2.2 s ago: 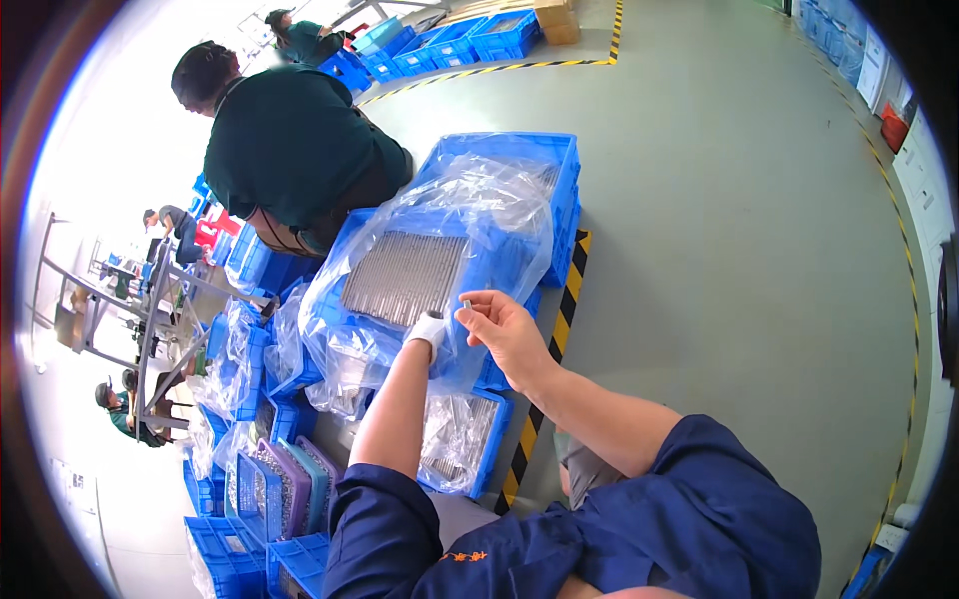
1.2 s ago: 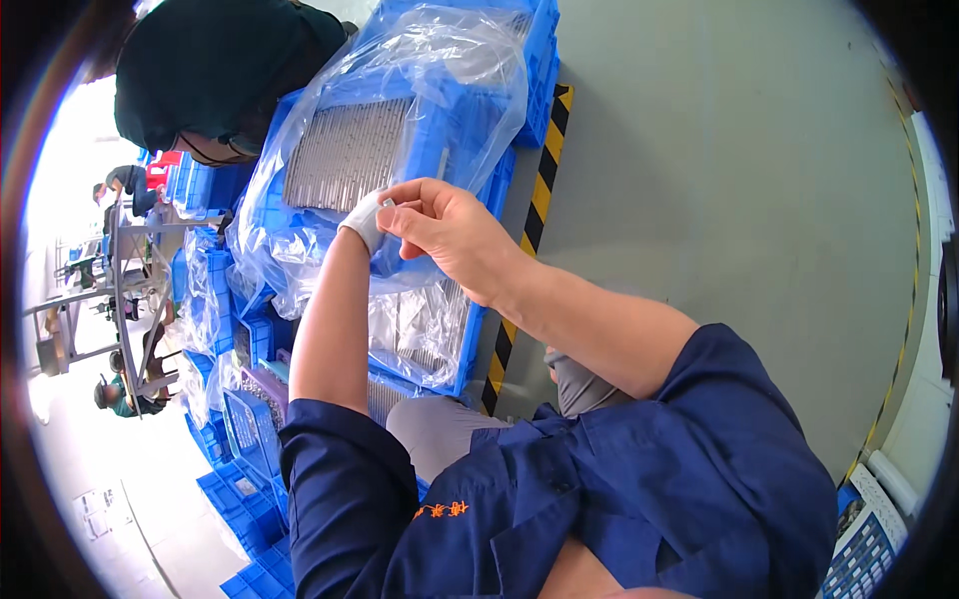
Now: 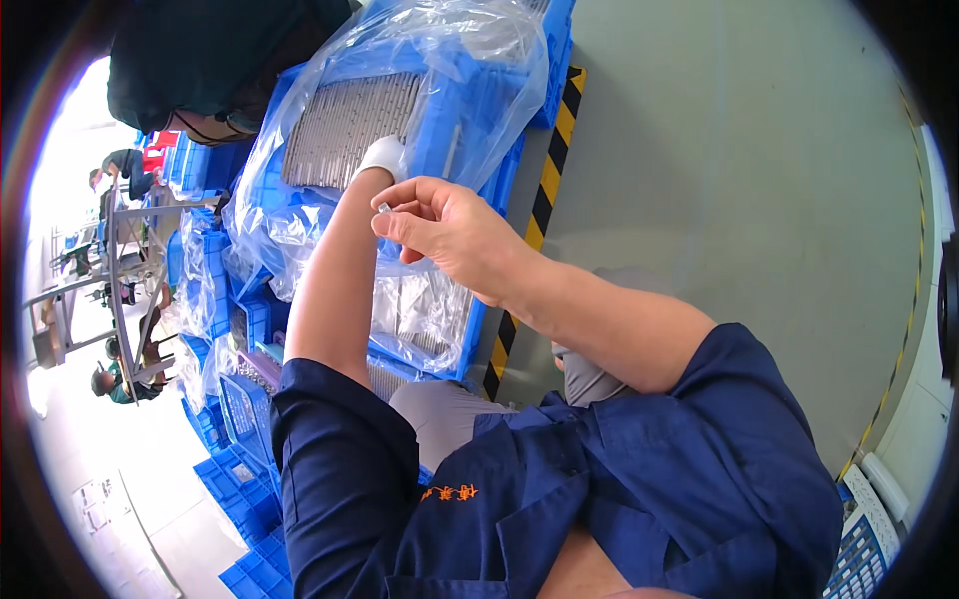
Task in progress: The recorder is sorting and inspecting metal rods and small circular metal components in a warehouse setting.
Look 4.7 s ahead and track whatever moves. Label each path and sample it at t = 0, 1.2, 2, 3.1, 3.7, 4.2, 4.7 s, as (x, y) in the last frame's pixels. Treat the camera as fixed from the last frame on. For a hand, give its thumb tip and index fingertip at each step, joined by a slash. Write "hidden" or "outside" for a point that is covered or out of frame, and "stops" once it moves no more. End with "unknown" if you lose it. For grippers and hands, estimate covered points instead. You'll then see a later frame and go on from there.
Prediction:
bundle of metal rods: hidden (300, 308) (361, 470) (356, 444) (366, 434) (381, 445) (353, 460)
left hand: (450, 143)/(443, 142) (298, 340)/(285, 334) (383, 504)/(373, 477) (388, 465)/(402, 463) (396, 462)/(407, 457) (413, 474)/(431, 474) (369, 468)/(382, 453)
right hand: (432, 196)/(430, 190) (355, 293)/(356, 303) (369, 518)/(372, 510) (358, 452)/(359, 437) (310, 385)/(312, 378) (333, 427)/(345, 426) (356, 446)/(347, 456)

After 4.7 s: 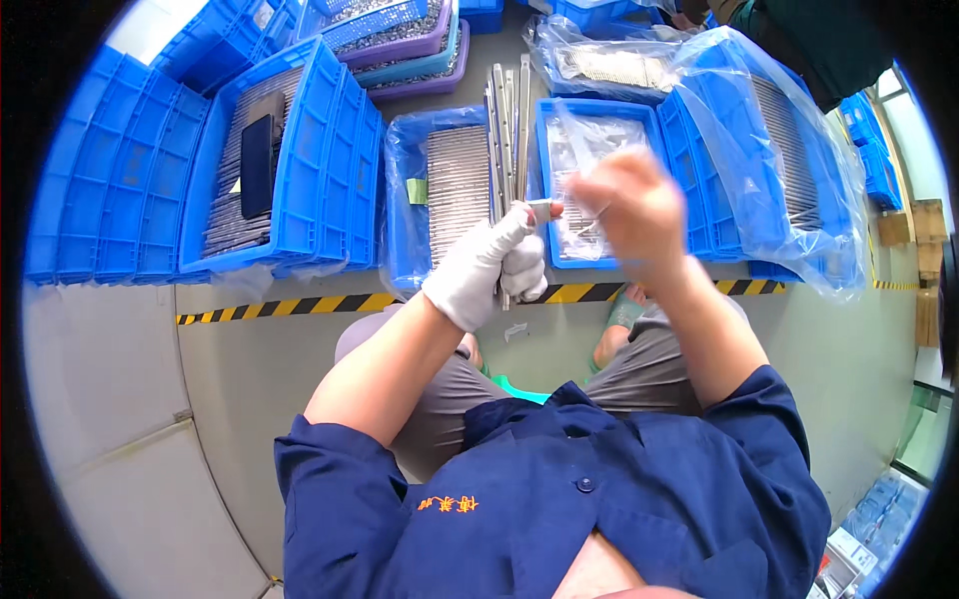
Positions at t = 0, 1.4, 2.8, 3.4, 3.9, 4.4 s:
bundle of metal rods: (508, 172) (598, 197) (524, 173) (503, 194) (570, 213) (593, 222)
left hand: (528, 210)/(552, 221) (553, 222)/(583, 245) (517, 230)/(519, 255) (520, 221)/(533, 226) (545, 285)/(545, 275) (510, 191)/(591, 220)
right hand: (598, 187)/(585, 177) (563, 180)/(562, 193) (615, 154)/(587, 157) (533, 276)/(505, 259) (554, 201)/(520, 193) (621, 149)/(602, 159)

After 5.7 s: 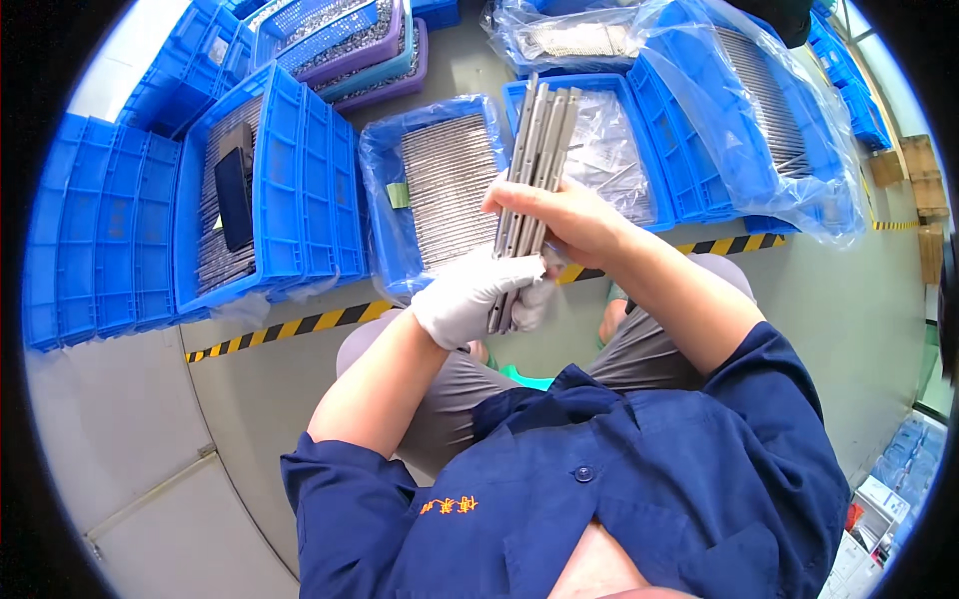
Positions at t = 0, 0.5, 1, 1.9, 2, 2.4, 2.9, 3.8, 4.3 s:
bundle of metal rods: (529, 202) (481, 174) (473, 178) (496, 187) (500, 188) (498, 194) (515, 197) (528, 231) (531, 230)
small round metal ring gauge: hidden hidden (582, 111) (619, 130) (623, 133) (599, 161) (610, 136) (607, 152) (621, 127)
left hand: (541, 266)/(553, 270) (481, 222)/(483, 231) (484, 235)/(487, 251) (486, 243)/(487, 245) (489, 243)/(490, 245) (485, 246)/(483, 249) (500, 254)/(495, 250) (507, 276)/(501, 297) (513, 284)/(507, 297)
right hand: (500, 188)/(491, 204) (539, 224)/(501, 207) (584, 111)/(556, 93) (626, 143)/(598, 102) (626, 153)/(596, 109) (603, 181)/(582, 141) (610, 152)/(587, 124) (609, 162)/(577, 139) (625, 145)/(597, 117)

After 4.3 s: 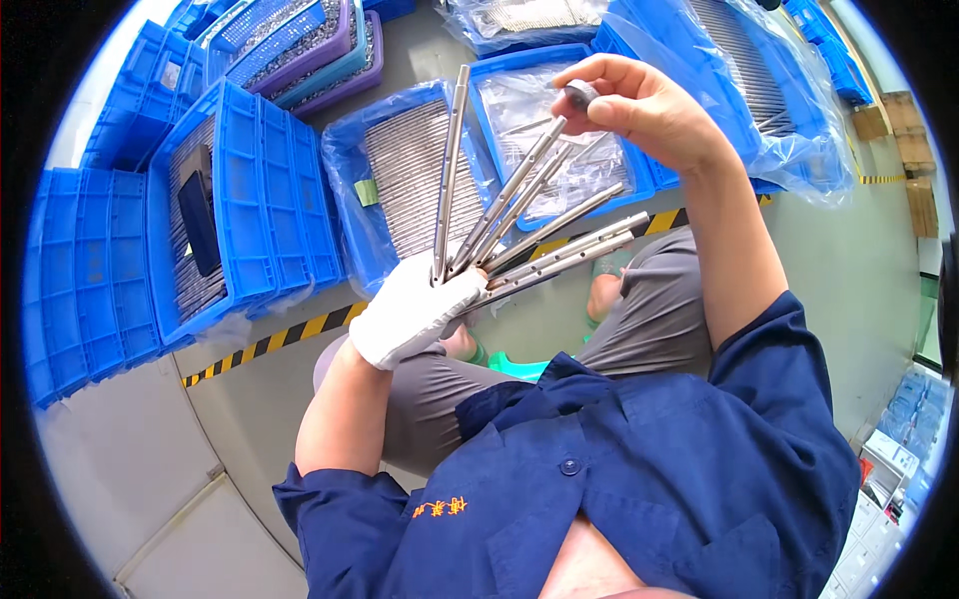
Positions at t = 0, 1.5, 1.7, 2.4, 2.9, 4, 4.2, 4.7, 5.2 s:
bundle of metal rods: (498, 217) (559, 264) (455, 197) (544, 119) (508, 148) (441, 166) (451, 166) (451, 169) (468, 175)
small round metal ring gauge: (581, 96) (620, 81) (620, 97) hidden hidden (559, 71) (571, 74) (607, 75) (580, 112)
left hand: (483, 277)/(480, 290) (528, 313)/(521, 307) (486, 243)/(495, 249) (385, 173)/(437, 171) (465, 184)/(523, 201) (455, 228)/(460, 248) (466, 229)/(469, 249) (451, 237)/(450, 247) (461, 246)/(458, 247)
right hand: (587, 114)/(554, 88) (624, 103)/(595, 80) (602, 76)/(584, 70) (491, 134)/(501, 142) (458, 167)/(461, 172) (577, 66)/(538, 42) (566, 82)/(546, 49) (606, 100)/(572, 63) (585, 134)/(558, 94)

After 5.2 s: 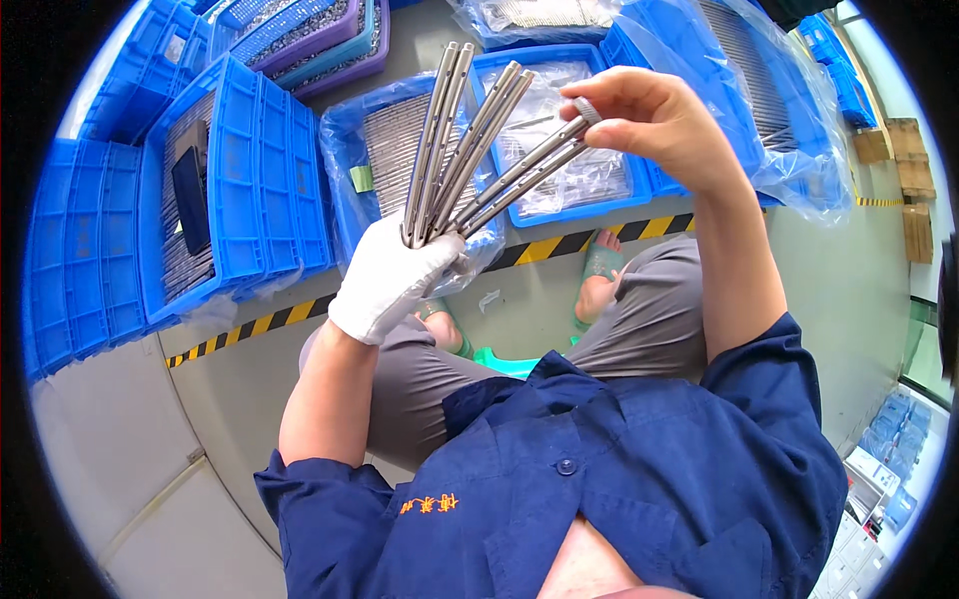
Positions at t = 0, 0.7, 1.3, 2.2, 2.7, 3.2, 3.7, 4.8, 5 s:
bundle of metal rods: (468, 168) (499, 197) (498, 204) (507, 209) (541, 251) (550, 251) (559, 254) (387, 150) (414, 159)
small round metal ring gauge: (587, 112) (596, 98) (590, 118) (587, 124) (585, 111) (599, 125) (607, 127) (666, 72) (658, 97)
left hand: (455, 240)/(452, 240) (473, 257)/(471, 274) (472, 264)/(474, 278) (486, 270)/(484, 281) (511, 304)/(508, 311) (522, 311)/(507, 315) (524, 315)/(511, 326) (362, 160)/(364, 158) (385, 166)/(393, 157)
right hand: (591, 135)/(567, 93) (612, 108)/(564, 85) (591, 140)/(566, 104) (597, 150)/(566, 110) (600, 122)/(559, 102) (611, 125)/(578, 99) (617, 151)/(576, 110) (669, 76)/(652, 46) (661, 98)/(651, 75)

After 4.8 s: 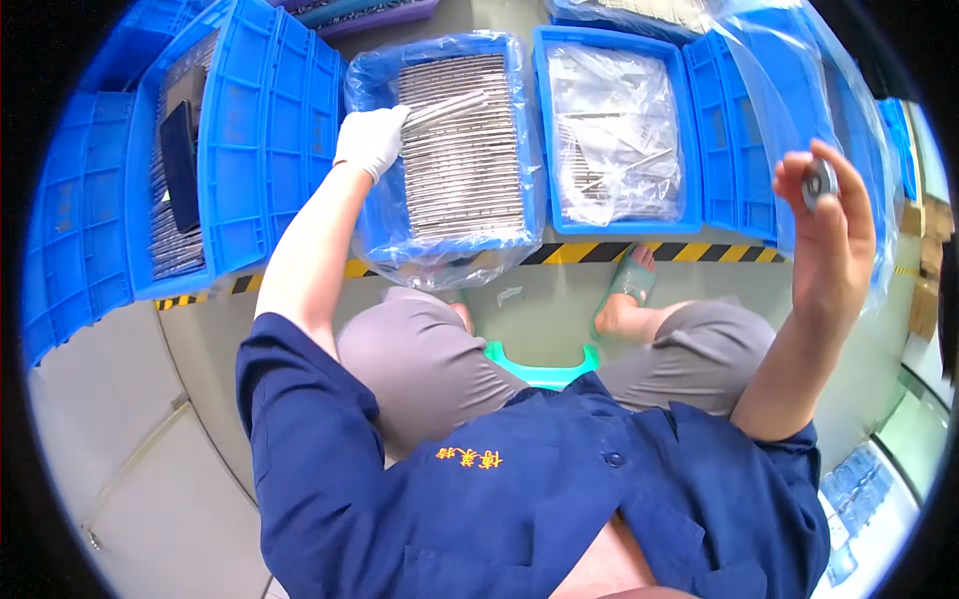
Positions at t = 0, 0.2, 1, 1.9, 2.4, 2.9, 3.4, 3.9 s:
bundle of metal rods: (430, 114) (457, 125) (473, 122) hidden hidden hidden hidden hidden
small round metal ring gauge: (818, 184) (790, 192) (774, 202) (755, 197) (712, 171) (683, 171) (664, 151) (656, 181)
black smartphone: (178, 166) (178, 166) (178, 166) (178, 166) (187, 132) (186, 133) (191, 162) (191, 162)
left hand: (399, 121)/(401, 119) (423, 127)/(433, 118) (464, 132)/(466, 104) (430, 83)/(399, 70) (213, 128)/(162, 136) (211, 129)/(165, 137) (195, 237)/(151, 240) (549, 307)/(559, 252)
right hand: (824, 197)/(812, 141) (797, 203)/(785, 156) (785, 223)/(770, 175) (773, 217)/(763, 168) (703, 191)/(704, 145) (675, 192)/(678, 148) (659, 165)/(661, 139) (648, 193)/(654, 176)

